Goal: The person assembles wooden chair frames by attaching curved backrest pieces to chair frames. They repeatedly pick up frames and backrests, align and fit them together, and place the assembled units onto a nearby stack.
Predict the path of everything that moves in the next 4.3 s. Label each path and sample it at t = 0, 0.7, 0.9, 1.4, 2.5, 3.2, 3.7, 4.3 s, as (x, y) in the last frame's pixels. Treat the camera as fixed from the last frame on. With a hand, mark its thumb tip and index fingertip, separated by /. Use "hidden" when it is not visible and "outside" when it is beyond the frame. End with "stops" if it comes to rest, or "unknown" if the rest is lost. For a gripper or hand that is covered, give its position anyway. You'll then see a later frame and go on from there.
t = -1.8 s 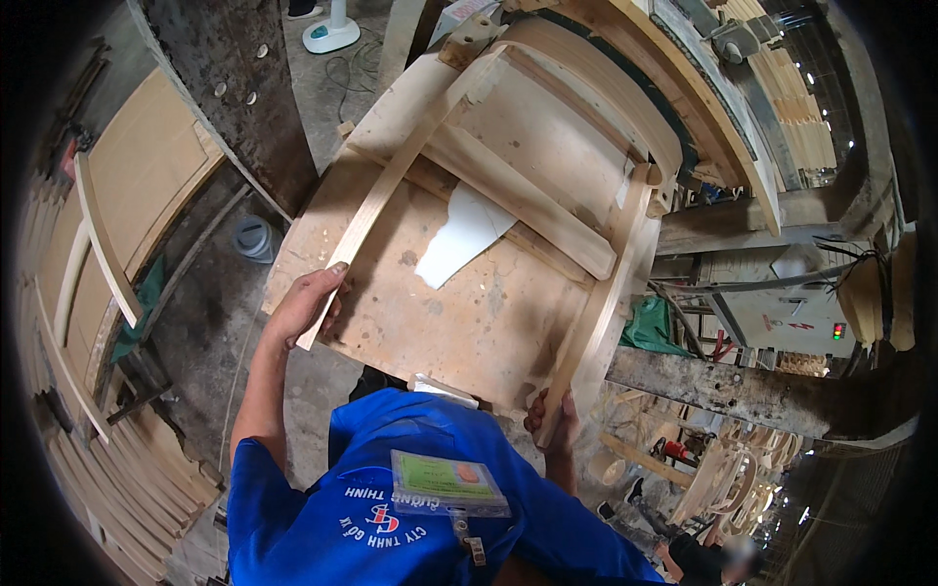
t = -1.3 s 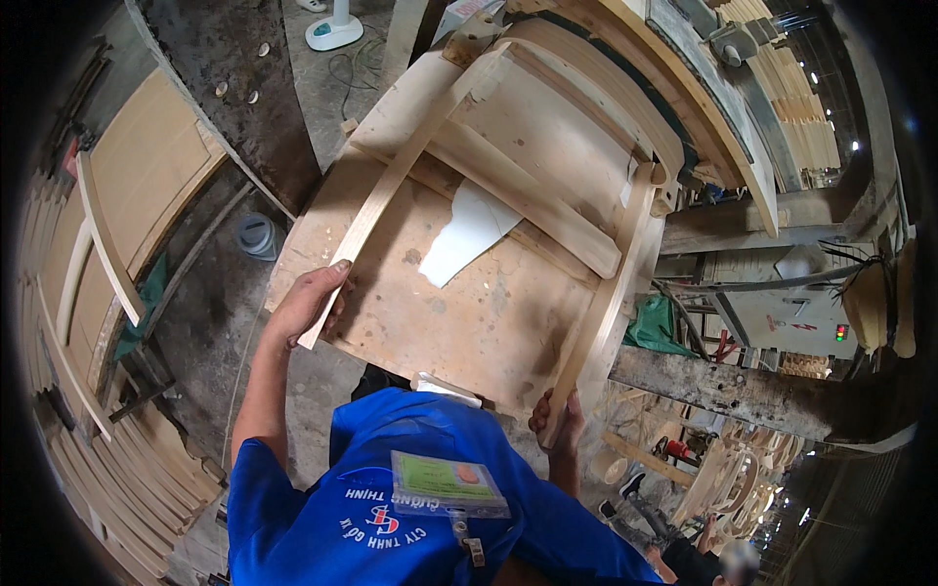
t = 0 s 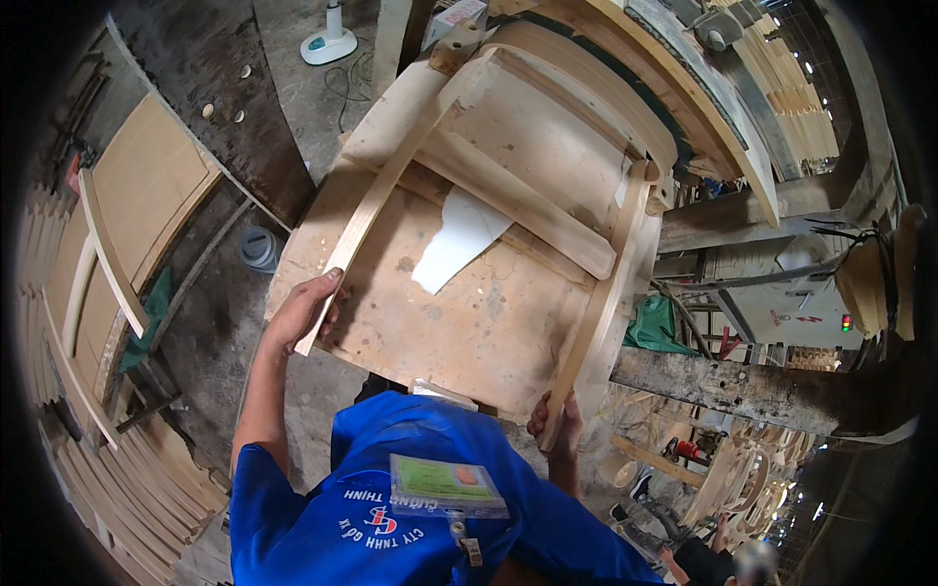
wooden chair frame with curved backrest: (516, 202) (519, 202) (518, 201) (519, 202) (529, 203) (537, 214) (540, 249) (484, 311)
left hand: (334, 270)/(343, 300) (332, 268)/(342, 301) (332, 268)/(342, 301) (334, 268)/(342, 300) (332, 267)/(339, 299) (326, 264)/(334, 295) (296, 290)/(308, 320) (277, 399)/(292, 416)
right hand: (574, 393)/(547, 396) (574, 394)/(547, 397) (575, 393)/(548, 396) (573, 392)/(547, 395) (573, 391)/(545, 395) (569, 392)/(543, 398) (559, 425)/(531, 430) (522, 486)/(502, 486)

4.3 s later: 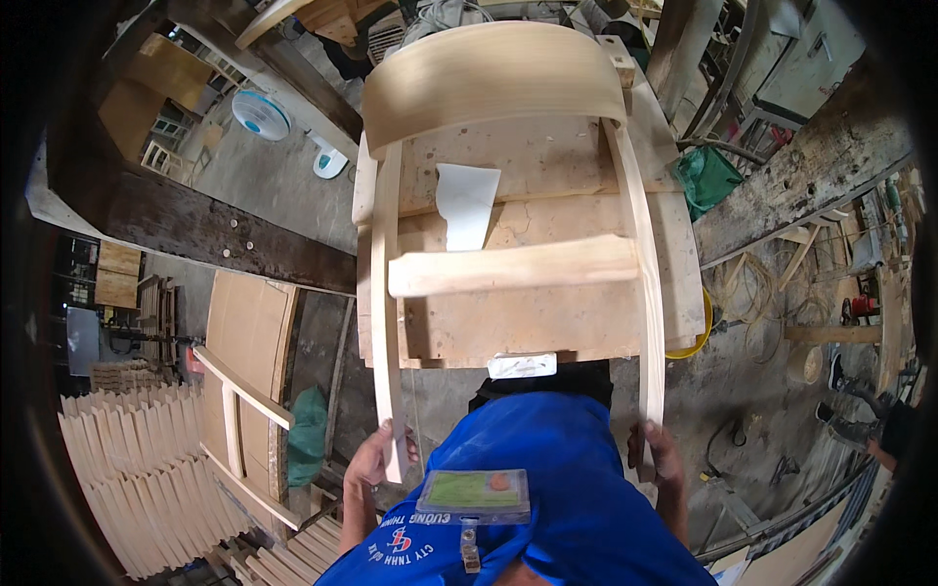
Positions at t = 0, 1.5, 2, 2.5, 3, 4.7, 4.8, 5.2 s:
wooden chair frame with curved backrest: (513, 267) (599, 313) (599, 313) (555, 311) (553, 309) (568, 307) (568, 307) (557, 309)
white foam sheet: (466, 205) (566, 288) (594, 225) (598, 236) stops
left hand: (386, 420)/(411, 433) (510, 309)/(510, 307) (557, 185)/(554, 174) (620, 155)/(618, 151) (627, 160)/(625, 157) (617, 131)/(610, 125) stops
right hand: (649, 423)/(634, 431) (526, 325)/(532, 318) (593, 288)/(596, 256) (625, 288)/(642, 261) (623, 291)/(644, 260) (620, 294)/(636, 267) stops

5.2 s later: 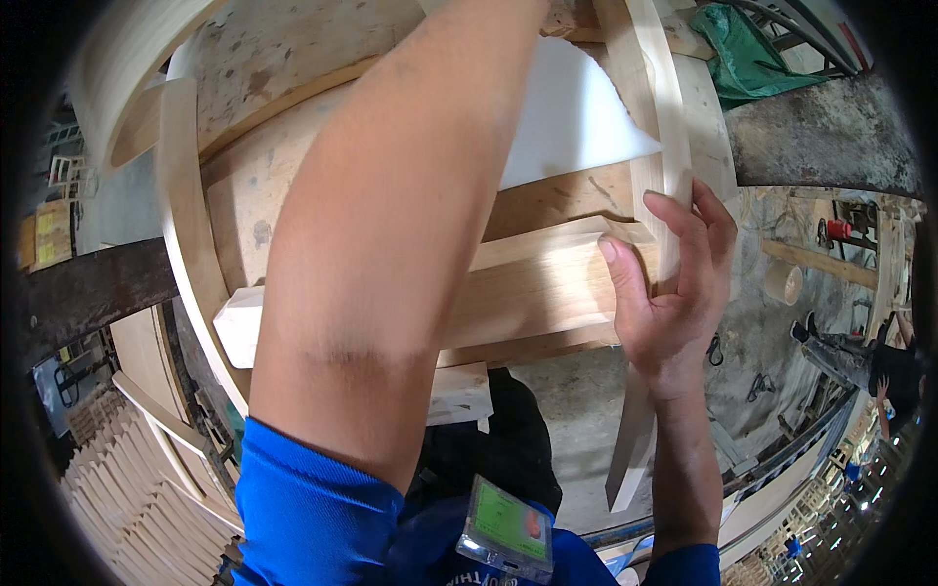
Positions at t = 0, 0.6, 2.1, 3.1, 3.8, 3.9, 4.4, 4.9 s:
wooden chair frame with curved backrest: (481, 297) (435, 301) (432, 303) (432, 303) (544, 286) (533, 290) (485, 292) (460, 301)
left hand: outside (523, 51)/(545, 48) (489, 38)/(487, 26) outside outside outside outside outside
right hand: (614, 245)/(656, 197) (603, 241)/(647, 202) (565, 139)/(576, 82) (610, 170)/(631, 101) (607, 189)/(654, 102) (611, 187)/(656, 104) (623, 190)/(667, 116) (614, 193)/(660, 111)

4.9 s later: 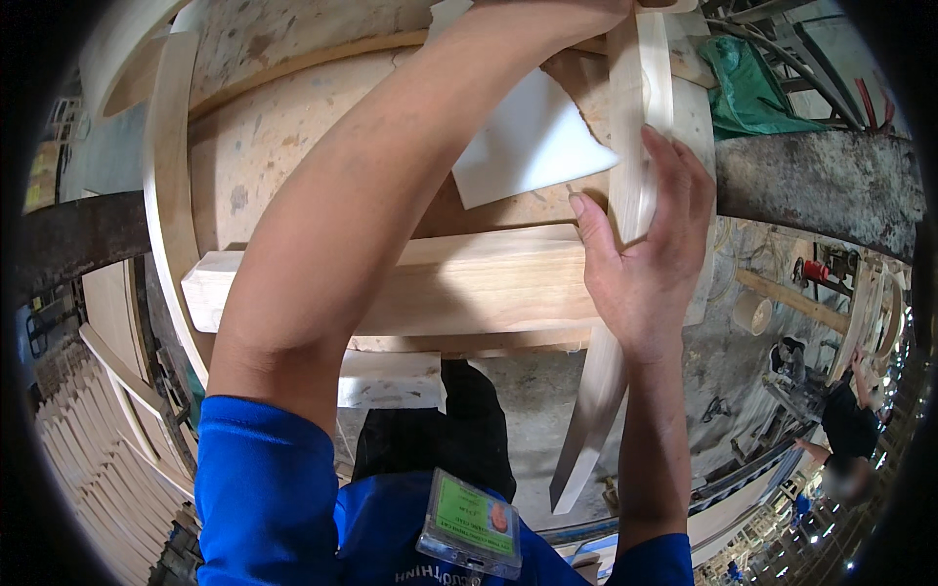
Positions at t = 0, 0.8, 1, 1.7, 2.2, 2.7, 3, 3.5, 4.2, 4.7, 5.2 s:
wooden chair frame with curved backrest: (425, 287) (430, 282) (430, 282) (381, 284) (362, 287) (416, 288) (384, 280) (399, 436) (515, 502) (765, 549) (807, 469)
left hand: outside (593, 165)/(591, 156) (593, 177)/(600, 164) (578, 280)/(584, 249) (582, 274)/(585, 243) (254, 274)/(248, 245) (196, 339)/(202, 333) (220, 438)/(245, 428) (295, 458)/(291, 420) outside/(767, 546) (760, 400)/(759, 388)
right hand: (593, 204)/(652, 133) (625, 209)/(672, 169) (641, 204)/(665, 185) outside (713, 50)/(736, 47) (640, 355)/(655, 323) (569, 400)/(595, 361) (559, 524)/(604, 492) (532, 554)/(558, 544) (670, 571)/(679, 560) (723, 543)/(731, 541)

